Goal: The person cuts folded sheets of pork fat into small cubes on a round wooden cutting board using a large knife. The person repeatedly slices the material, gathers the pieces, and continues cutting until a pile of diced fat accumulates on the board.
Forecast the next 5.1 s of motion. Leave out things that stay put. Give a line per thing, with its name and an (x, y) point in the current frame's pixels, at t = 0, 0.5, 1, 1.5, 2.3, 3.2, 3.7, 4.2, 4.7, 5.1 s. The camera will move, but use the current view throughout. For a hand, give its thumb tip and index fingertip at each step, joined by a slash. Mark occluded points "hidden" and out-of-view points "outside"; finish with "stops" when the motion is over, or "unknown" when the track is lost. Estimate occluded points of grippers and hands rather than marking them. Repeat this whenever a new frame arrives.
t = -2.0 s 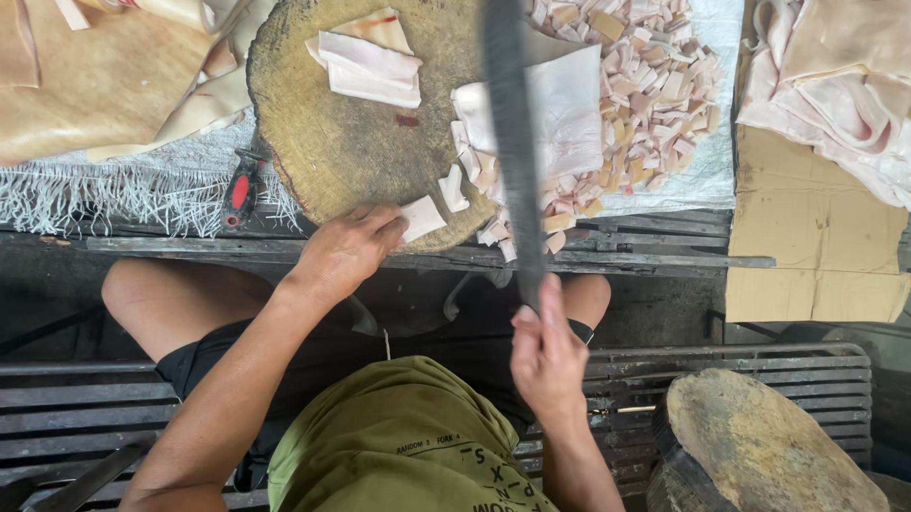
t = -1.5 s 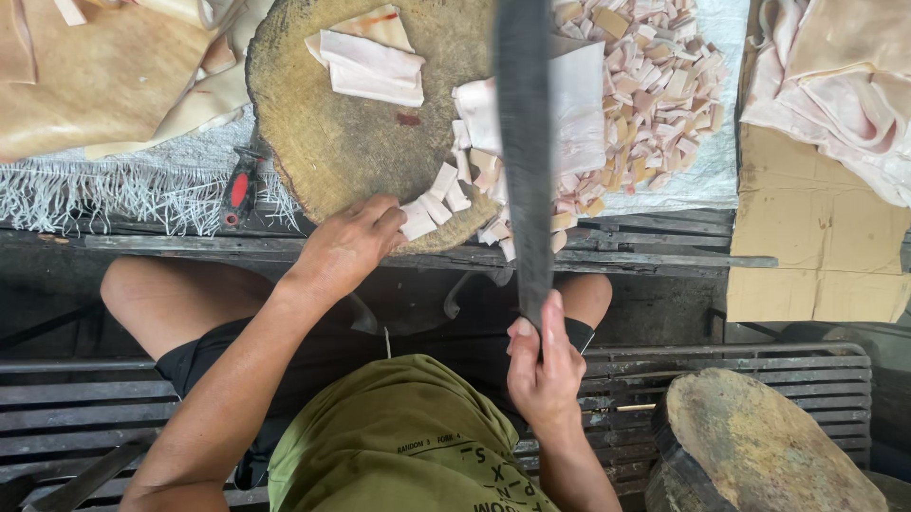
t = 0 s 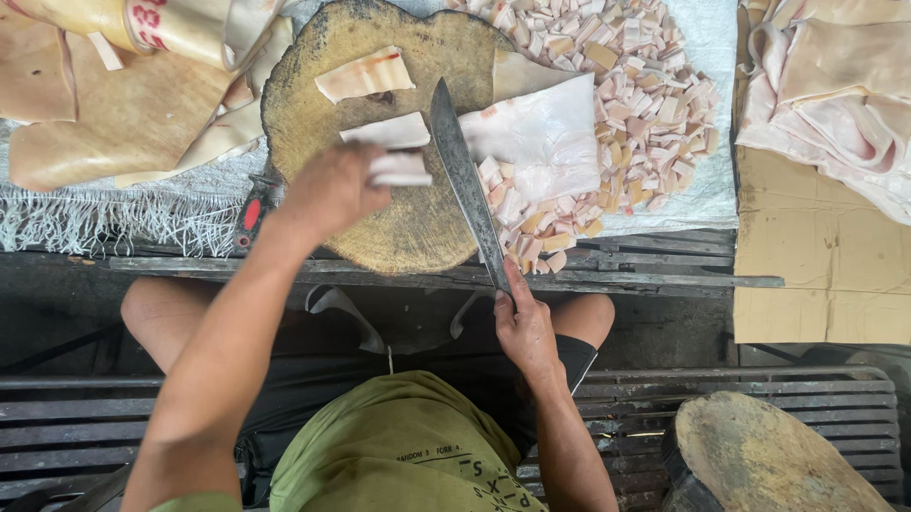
large knife: (471, 199) (589, 174) (553, 181) (534, 181) (465, 203) (470, 215) (492, 181) (460, 209) (465, 204) (432, 228)
white pork fat strip: (396, 171) (407, 239) (408, 237) (409, 234) (400, 238) hidden hidden hidden hidden hidden
white pork fat strip: (387, 132) (387, 132) (387, 132) (387, 132) (387, 132) (401, 135) (421, 227) (408, 231) stops
left hand: (384, 197)/(385, 172) (391, 269)/(384, 218) (390, 260)/(382, 220) (399, 253)/(389, 215) (404, 253)/(391, 215) (402, 155)/(390, 108) (416, 249)/(413, 208) (390, 254)/(385, 217) (391, 251)/(386, 217) (399, 250)/(395, 213)
right hand: (501, 298)/(512, 258) (537, 330)/(578, 306) (518, 331)/(558, 305) (510, 332)/(545, 307) (498, 344)/(516, 302) (501, 325)/(511, 284) (512, 303)/(526, 265) (500, 326)/(508, 284) (502, 332)/(511, 291) (480, 337)/(483, 294)

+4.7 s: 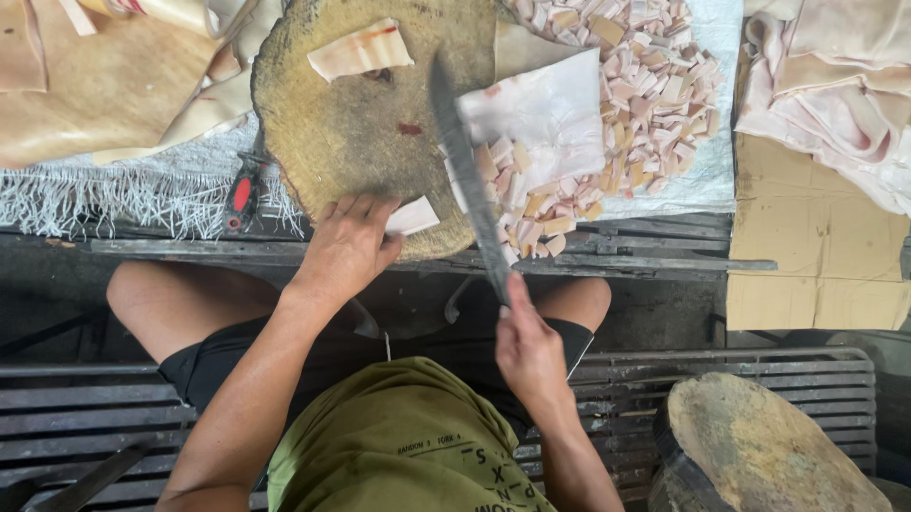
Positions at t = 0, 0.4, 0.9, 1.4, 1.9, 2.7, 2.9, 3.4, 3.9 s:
large knife: (471, 188) (437, 213) (440, 212) (449, 209) (460, 187) (443, 185) (462, 180) stops
tan pork strip with red marks: (360, 50) (360, 50) (360, 50) (374, 54) (377, 76) (408, 212) (401, 216) stops
left hand: (394, 236)/(390, 200) (403, 235)/(399, 197) (354, 180)/(333, 141) (358, 89)/(342, 36) (360, 99)/(366, 81) (359, 258)/(370, 234) (350, 257)/(366, 233) (360, 250)/(375, 233) (365, 249)/(380, 234)
right hand: (507, 319)/(519, 278) (485, 324)/(490, 280) (487, 327)/(500, 281) (492, 314)/(502, 274) (498, 293)/(509, 251) (488, 312)/(491, 267) (503, 313)/(515, 269) (502, 317)/(513, 279) (498, 325)/(512, 292)

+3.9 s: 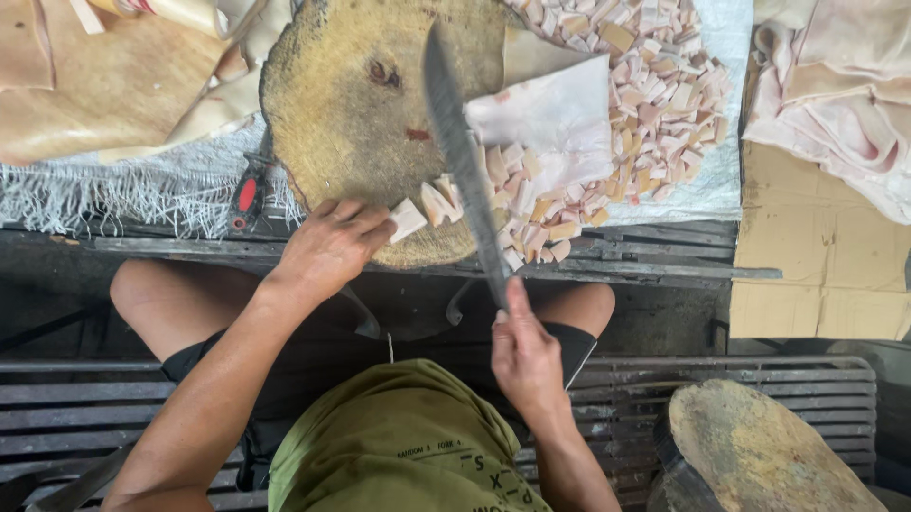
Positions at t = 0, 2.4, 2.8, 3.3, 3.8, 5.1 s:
large knife: (467, 178) (624, 154) (617, 253) (539, 184) (475, 194) (634, 161)
folded pork fat sheet: (542, 121) (573, 61) (659, 106) (459, 166) (464, 171) (440, 192)
left hand: (370, 246)/(386, 231) outside (760, 17)/outside (359, 149)/(323, 127) (378, 202)/(355, 191) (340, 235)/(327, 222)
right hand: (503, 326)/(519, 293) (613, 252)/(635, 216) (610, 275)/(638, 238) (541, 305)/(562, 262) (516, 311)/(526, 268) (580, 316)/(625, 292)

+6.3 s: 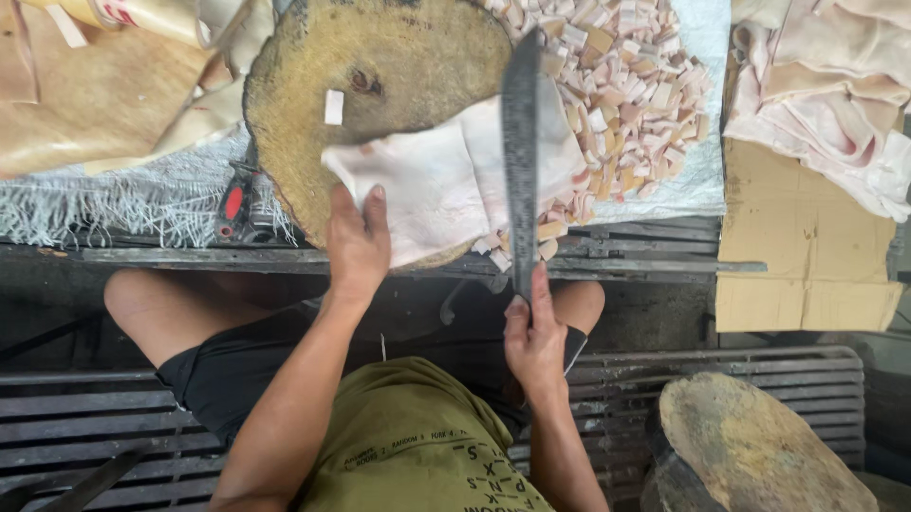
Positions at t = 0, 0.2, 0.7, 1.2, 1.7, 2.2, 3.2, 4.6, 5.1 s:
large knife: (521, 178) (462, 190) (717, 184) (457, 212) (470, 169) (439, 208) (445, 184) (444, 180) (452, 192)
folded pork fat sheet: (448, 178) (438, 180) (427, 178) (417, 195) (352, 232) (340, 255) (398, 198) (391, 199) (400, 204)
left hand: (378, 184)/(362, 189) (360, 199)/(341, 204) (359, 203)/(340, 210) (348, 223)/(327, 215) (344, 238)/(325, 246) (337, 231)/(321, 236) (400, 209)/(367, 186) (394, 221)/(364, 205) (396, 218)/(369, 199)
right hand: (521, 302)/(545, 262) (491, 312)/(505, 273) (568, 327)/(612, 311) (497, 333)/(507, 289) (505, 315)/(529, 274) (483, 316)/(490, 268) (481, 300)/(488, 255) (478, 303)/(487, 259) (492, 322)/(497, 280)

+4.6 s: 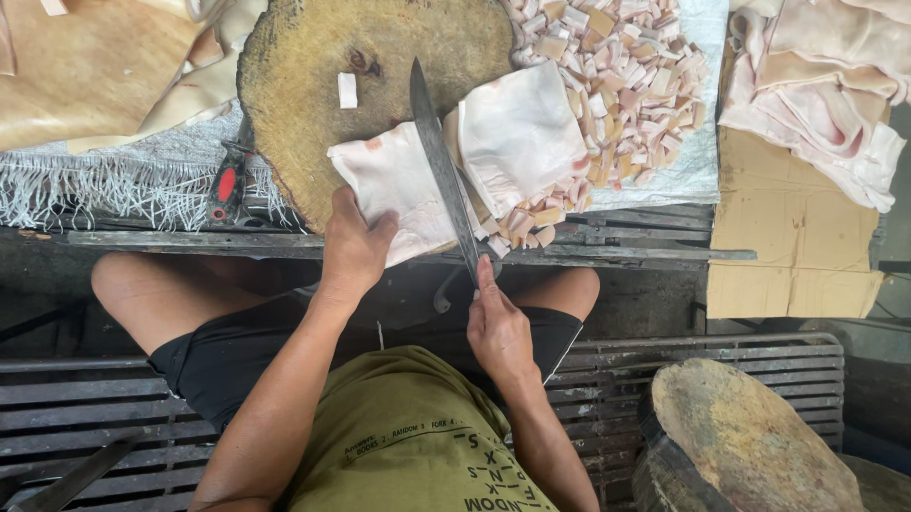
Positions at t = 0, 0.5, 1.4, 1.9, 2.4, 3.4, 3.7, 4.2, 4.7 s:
large knife: (444, 174) (452, 185) (573, 149) (496, 165) (470, 180) (559, 136) (571, 120) stops
folded pork fat sheet: (399, 192) (406, 195) (385, 229) (379, 215) (386, 210) (425, 142) stops
square pork fat slab: (521, 135) (521, 135) (521, 135) (521, 135) (521, 135) (547, 107) (529, 105) outside outside
long white pork fat strip: hidden hidden (459, 206) (459, 206) (459, 206) (459, 206) (459, 206) (459, 206) (490, 212)
left hand: (394, 215)/(363, 199) (396, 212)/(368, 193) (384, 244)/(357, 220) (361, 223)/(343, 198) (367, 220)/(348, 185) (499, 139)/(496, 117) (513, 55)/(510, 48) (481, 141)/(503, 72) (468, 181)/(483, 165)
right hand: (479, 297)/(488, 253) (493, 317)/(499, 275) (506, 316)/(531, 288) (509, 313)/(533, 270) (499, 311)/(516, 266) (539, 208)/(562, 176) stops

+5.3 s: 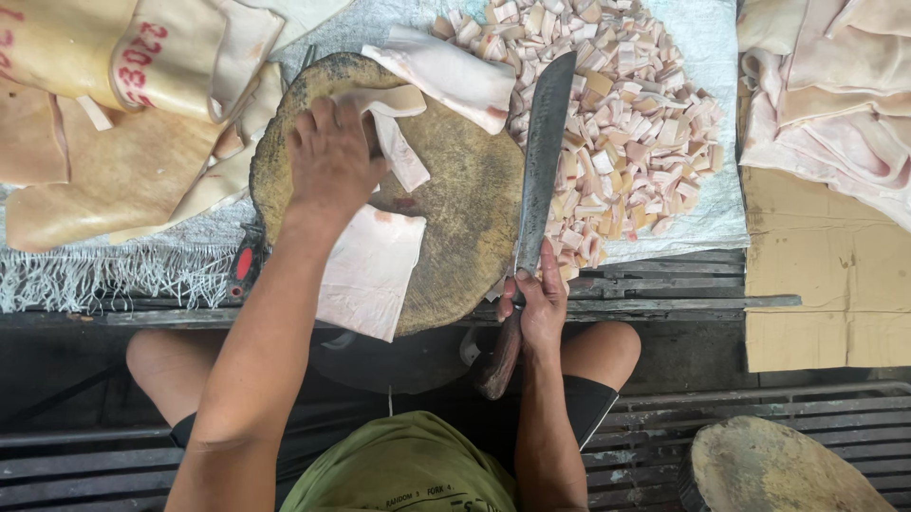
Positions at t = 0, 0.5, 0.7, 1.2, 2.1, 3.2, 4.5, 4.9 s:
large knife: (539, 178) (545, 180) (565, 181) (538, 184) (484, 208) (461, 247) (475, 287) (431, 224)
folded pork fat sheet: (370, 270) (370, 270) (370, 270) (413, 271) (403, 285) (385, 315) (416, 331) (376, 359)
long tan pork skin strip: (382, 101) (371, 119) stops
small pork fat piece: (422, 179) (473, 177) hidden hidden hidden hidden hidden hidden
left hand: (380, 167)/(347, 96) (468, 180)/(455, 159) (488, 175)/(481, 134) (399, 241)/(375, 209) (418, 263)/(405, 208) (379, 280)/(358, 247) (408, 301)/(410, 297) (389, 304)/(368, 291)
right hand: (522, 275)/(543, 237) (524, 277)/(547, 239) (534, 278)/(562, 240) (524, 285)/(547, 243) (507, 334)/(522, 289) (497, 359)/(505, 313) (541, 384)/(533, 347) (483, 319)/(483, 278)

